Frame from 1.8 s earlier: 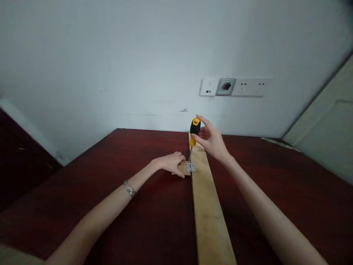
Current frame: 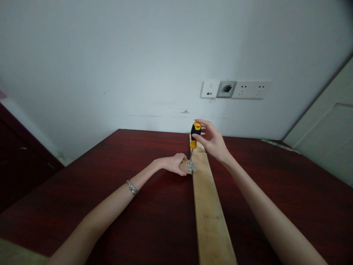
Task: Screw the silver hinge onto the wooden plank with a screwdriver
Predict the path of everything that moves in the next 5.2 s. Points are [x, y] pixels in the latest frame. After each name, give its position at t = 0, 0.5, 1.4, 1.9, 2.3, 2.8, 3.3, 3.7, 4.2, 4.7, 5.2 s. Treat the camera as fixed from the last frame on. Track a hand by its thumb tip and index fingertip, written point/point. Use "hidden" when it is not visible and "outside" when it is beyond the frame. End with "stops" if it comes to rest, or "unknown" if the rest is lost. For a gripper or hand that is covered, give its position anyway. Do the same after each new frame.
left hand: [186, 177]/[186, 162] [185, 177]/[186, 162] [185, 177]/[186, 162] [186, 177]/[186, 162] [186, 177]/[186, 162] [186, 177]/[188, 161] [186, 177]/[194, 161] stops

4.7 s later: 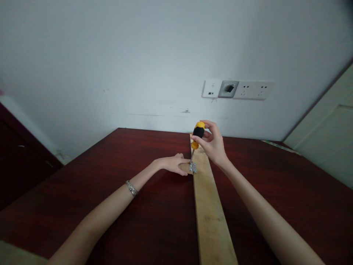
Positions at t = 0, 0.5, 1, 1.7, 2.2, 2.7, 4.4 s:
right hand: [193, 137]/[200, 124] [192, 138]/[199, 124] [192, 137]/[199, 124] [200, 132]/[203, 120] [201, 132]/[205, 122] [194, 136]/[204, 124] [200, 133]/[201, 118]

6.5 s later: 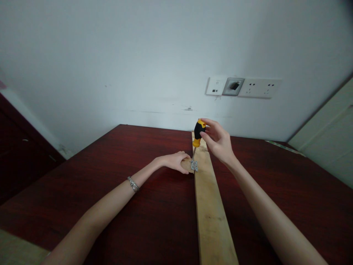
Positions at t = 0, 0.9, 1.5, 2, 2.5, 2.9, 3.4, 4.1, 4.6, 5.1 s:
yellow and black screwdriver: [198, 136] [200, 138] [200, 138] [200, 138] [199, 138] [200, 137] [201, 138] [201, 137] [204, 135] [207, 136]
right hand: [201, 134]/[201, 121] [202, 132]/[201, 123] [205, 131]/[202, 123] [202, 132]/[199, 123] [199, 135]/[199, 122] [201, 134]/[199, 121] [198, 135]/[200, 121] [198, 134]/[205, 116] [203, 131]/[208, 117] [207, 131]/[214, 116]

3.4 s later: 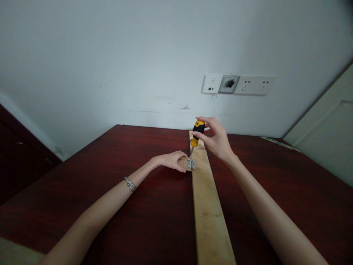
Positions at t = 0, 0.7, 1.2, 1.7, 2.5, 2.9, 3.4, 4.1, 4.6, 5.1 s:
yellow and black screwdriver: [197, 136] [197, 135] [199, 133] [202, 134] [201, 138] [202, 137] [202, 138] [198, 139] [199, 140] [194, 143]
right hand: [194, 133]/[195, 119] [194, 132]/[200, 114] [198, 130]/[203, 115] [202, 129]/[209, 114] [201, 135]/[206, 120] [201, 135]/[206, 120] [200, 134]/[205, 120] [197, 137]/[201, 122] [196, 136]/[199, 124] [197, 139]/[193, 127]

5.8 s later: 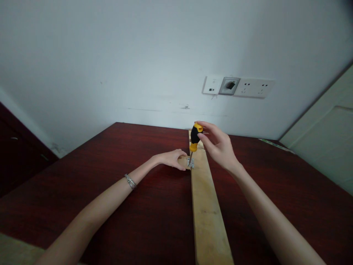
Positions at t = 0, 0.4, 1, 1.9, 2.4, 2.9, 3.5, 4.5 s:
yellow and black screwdriver: [194, 141] [197, 141] [196, 141] [198, 141] [197, 142] [196, 142] [200, 142] [213, 134]
right hand: [200, 136]/[197, 124] [200, 137]/[197, 125] [200, 137]/[198, 123] [196, 141]/[197, 125] [194, 142]/[195, 126] [197, 141]/[197, 122] [194, 141]/[202, 124] [209, 130]/[220, 115]

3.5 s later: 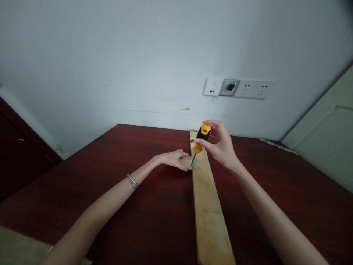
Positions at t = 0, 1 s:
yellow and black screwdriver: [200, 142] [213, 134]
right hand: [195, 141]/[202, 125] [210, 130]/[219, 116]

